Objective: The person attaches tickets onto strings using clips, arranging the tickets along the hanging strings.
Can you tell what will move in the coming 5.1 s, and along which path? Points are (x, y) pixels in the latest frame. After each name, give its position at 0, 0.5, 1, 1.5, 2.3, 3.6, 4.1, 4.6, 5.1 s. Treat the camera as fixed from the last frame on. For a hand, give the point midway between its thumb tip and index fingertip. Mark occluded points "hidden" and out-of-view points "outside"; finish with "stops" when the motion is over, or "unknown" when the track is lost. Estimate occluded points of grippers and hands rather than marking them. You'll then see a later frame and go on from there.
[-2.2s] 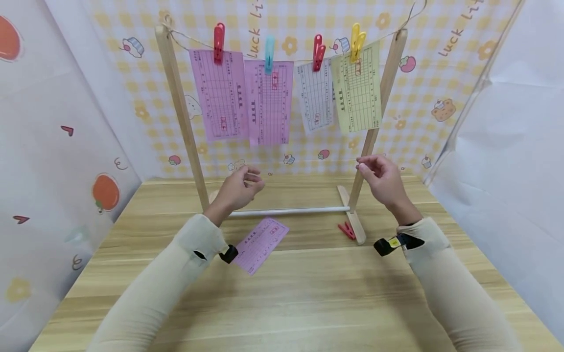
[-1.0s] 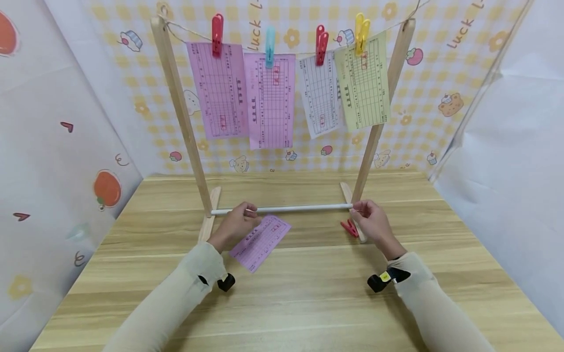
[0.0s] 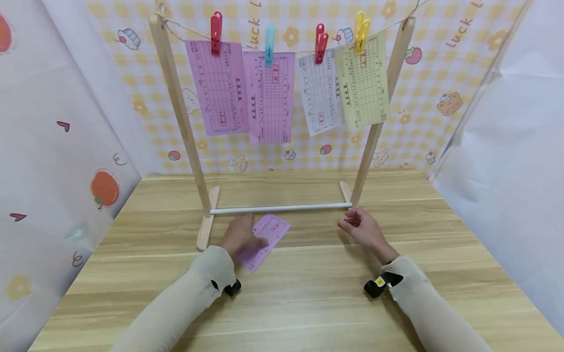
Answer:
pink-purple ticket: (263, 242) (264, 241) (264, 239) (265, 240) (267, 238) (266, 227) (277, 219) (286, 209) (298, 187)
red clip: (347, 224) (348, 225) (343, 224) (341, 228) (341, 227) (349, 221) (354, 218) (356, 212) (370, 196)
left hand: (256, 235) (257, 239) (258, 240) (260, 239) (265, 229) (286, 203) (296, 198) (305, 190) (319, 182)
right hand: (341, 221) (338, 224) (334, 226) (334, 231) (334, 230) (343, 222) (347, 218) (350, 211) (363, 213)

